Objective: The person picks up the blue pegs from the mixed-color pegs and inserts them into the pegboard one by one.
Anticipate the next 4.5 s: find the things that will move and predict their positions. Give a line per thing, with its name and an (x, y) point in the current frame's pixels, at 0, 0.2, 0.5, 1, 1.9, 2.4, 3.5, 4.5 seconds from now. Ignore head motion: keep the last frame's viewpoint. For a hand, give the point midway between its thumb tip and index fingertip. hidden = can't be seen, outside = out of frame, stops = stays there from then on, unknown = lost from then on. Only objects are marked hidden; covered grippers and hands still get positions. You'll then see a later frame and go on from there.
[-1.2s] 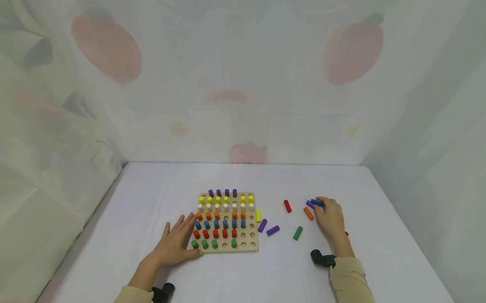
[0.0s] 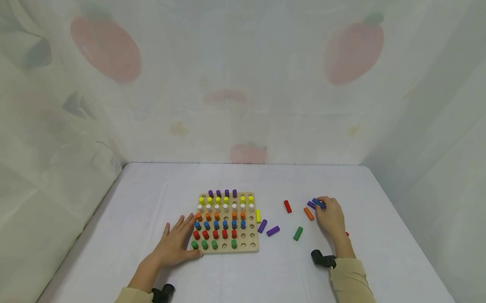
blue wooden peg: (319, 203) (318, 202) (314, 203) (299, 206) (271, 214) (260, 218) (252, 221) (252, 223)
right hand: (313, 204) (312, 203) (308, 205) (294, 209) (265, 217) (252, 220) (245, 224) (245, 224)

